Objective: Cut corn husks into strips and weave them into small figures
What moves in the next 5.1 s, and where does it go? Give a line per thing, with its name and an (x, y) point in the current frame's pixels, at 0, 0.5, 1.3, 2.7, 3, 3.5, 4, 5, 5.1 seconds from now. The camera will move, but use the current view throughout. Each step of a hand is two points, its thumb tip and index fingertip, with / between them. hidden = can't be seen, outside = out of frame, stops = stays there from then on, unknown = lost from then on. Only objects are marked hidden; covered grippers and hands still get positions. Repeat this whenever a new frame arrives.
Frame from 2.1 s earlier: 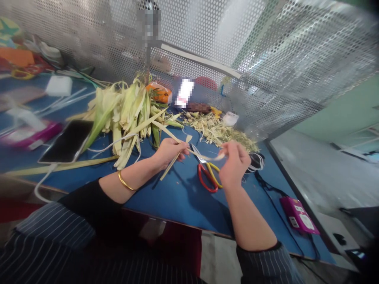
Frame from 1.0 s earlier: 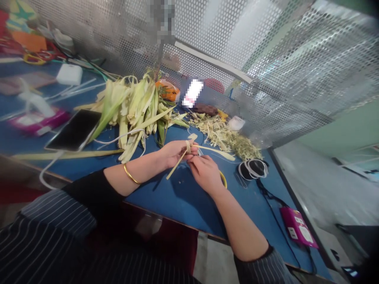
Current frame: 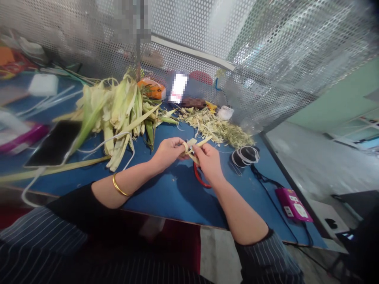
pale corn husk strips woven together: (188, 148) (190, 146) (179, 142) (186, 146) (185, 146) (188, 147) (189, 149) (195, 159) (194, 160)
left hand: (189, 148)/(190, 149) (194, 151)/(194, 150) (185, 142)/(184, 141) (188, 147)/(186, 145) (188, 146)/(186, 145) (189, 149)/(188, 146) (190, 151)/(191, 149) (199, 165)/(198, 166) (198, 164)/(196, 166)
right hand: (193, 145)/(195, 153) (193, 145)/(194, 153) (186, 156)/(181, 149) (196, 151)/(192, 148) (195, 153)/(192, 150) (194, 147)/(198, 158) (191, 150)/(195, 158) (207, 138)/(205, 143) (205, 139)/(203, 143)

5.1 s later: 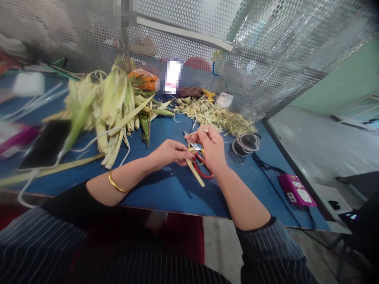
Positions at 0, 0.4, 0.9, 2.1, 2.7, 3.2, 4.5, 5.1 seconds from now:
pale corn husk strips woven together: (191, 151) (185, 140) (182, 137) (181, 136) (177, 135) (179, 135) (186, 148) (186, 147)
left hand: (196, 155)/(194, 158) (189, 143)/(188, 145) (187, 140)/(185, 143) (185, 137)/(183, 141) (184, 133)/(182, 134) (184, 131)/(184, 138) (191, 150)/(185, 155) (194, 153)/(188, 161)
right hand: (201, 129)/(199, 133) (192, 137)/(191, 142) (198, 134)/(196, 131) (178, 152)/(177, 151) (170, 161)/(174, 162) (185, 141)/(186, 147) (192, 134)/(198, 146) (186, 141)/(185, 145)

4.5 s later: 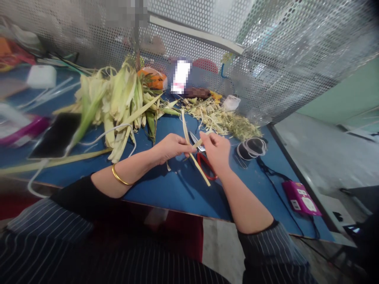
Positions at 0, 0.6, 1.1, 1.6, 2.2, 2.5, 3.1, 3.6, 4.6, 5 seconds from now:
pale corn husk strips woven together: (192, 148) (192, 147) (196, 149) (188, 138) (189, 141) (190, 143) (190, 133) (188, 135) (190, 139) (190, 137)
left hand: (197, 151)/(191, 155) (200, 153)/(193, 161) (200, 157)/(198, 163) (193, 135)/(192, 142) (194, 134)/(193, 143) (197, 141)/(194, 148) (196, 136)/(195, 135) (193, 139)/(192, 137) (197, 142)/(191, 143) (193, 133)/(192, 140)
right hand: (199, 135)/(204, 147) (192, 141)/(191, 145) (195, 138)/(194, 143) (197, 137)/(198, 152) (198, 135)/(194, 145) (196, 136)/(195, 146) (199, 138)/(198, 142) (189, 146)/(188, 153) (202, 134)/(201, 138) (204, 131)/(200, 135)

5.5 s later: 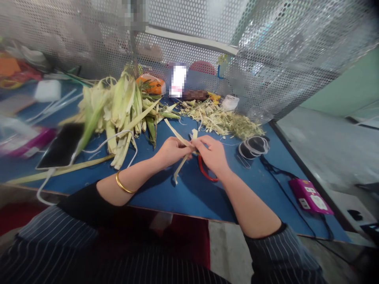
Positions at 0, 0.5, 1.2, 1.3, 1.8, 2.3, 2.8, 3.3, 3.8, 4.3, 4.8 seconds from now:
pale corn husk strips woven together: (192, 146) (188, 140) (211, 134) (212, 133) (202, 143) (201, 140) (203, 147) (197, 143) (197, 144) (198, 146) (200, 147)
left hand: (194, 149)/(193, 155) (193, 141)/(193, 143) (186, 141)/(193, 135) (182, 134)/(190, 133) (197, 148)/(195, 145) (194, 149)/(193, 148) (202, 150)/(195, 148) (196, 145)/(186, 146) (196, 147)/(194, 144) (197, 148)/(199, 144) (200, 154)/(197, 152)
right hand: (196, 139)/(194, 144) (203, 134)/(200, 135) (222, 125)/(216, 130) (227, 124)/(220, 129) (210, 129)/(205, 134) (211, 129)/(203, 134) (208, 131)/(203, 139) (202, 132)/(199, 141) (200, 135)/(198, 140) (200, 137)/(199, 141) (199, 137)/(200, 146)

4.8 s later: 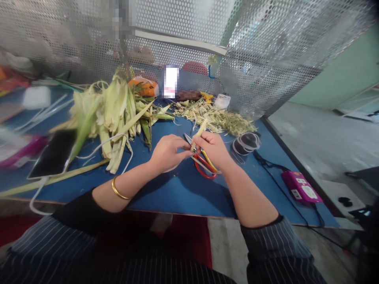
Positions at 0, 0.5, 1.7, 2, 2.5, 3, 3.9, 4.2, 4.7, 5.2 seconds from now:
pale corn husk strips woven together: (194, 147) (188, 151) (180, 143) (179, 138) (186, 143) (184, 145) (183, 145) (184, 143) (182, 144) (186, 142)
left hand: (195, 153)/(192, 152) (190, 153)/(183, 162) (185, 139)/(188, 137) (186, 139)/(187, 137) (186, 141)/(189, 140) (186, 145)/(187, 142) (188, 146)/(189, 142) (184, 142)/(185, 141) (185, 143)/(184, 144) (191, 147)/(190, 151)
right hand: (193, 137)/(194, 145) (191, 140)/(190, 144) (187, 146)/(185, 146) (180, 153)/(175, 154) (191, 139)/(192, 144) (187, 141)/(189, 145) (188, 142)/(189, 145) (188, 143)/(185, 141) (188, 146)/(184, 147) (189, 141)/(192, 145)

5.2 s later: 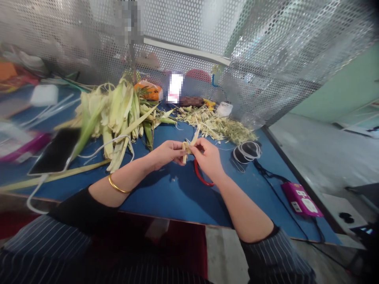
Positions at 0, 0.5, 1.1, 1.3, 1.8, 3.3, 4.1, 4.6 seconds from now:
pale corn husk strips woven together: (188, 148) (182, 143) (180, 141) (182, 143) (185, 146) (194, 161) (186, 151) (175, 139)
left hand: (192, 153)/(191, 157) (187, 145)/(184, 148) (183, 141)/(182, 144) (186, 143)/(185, 147) (187, 148)/(185, 148) (199, 162)/(192, 167) (191, 156)/(187, 160) (184, 138)/(182, 142)
right hand: (190, 147)/(193, 151) (189, 148)/(189, 147) (185, 149)/(185, 154) (197, 140)/(195, 141) (190, 147)/(192, 152) (198, 143)/(200, 150) (190, 146)/(189, 146) (185, 155)/(185, 156)

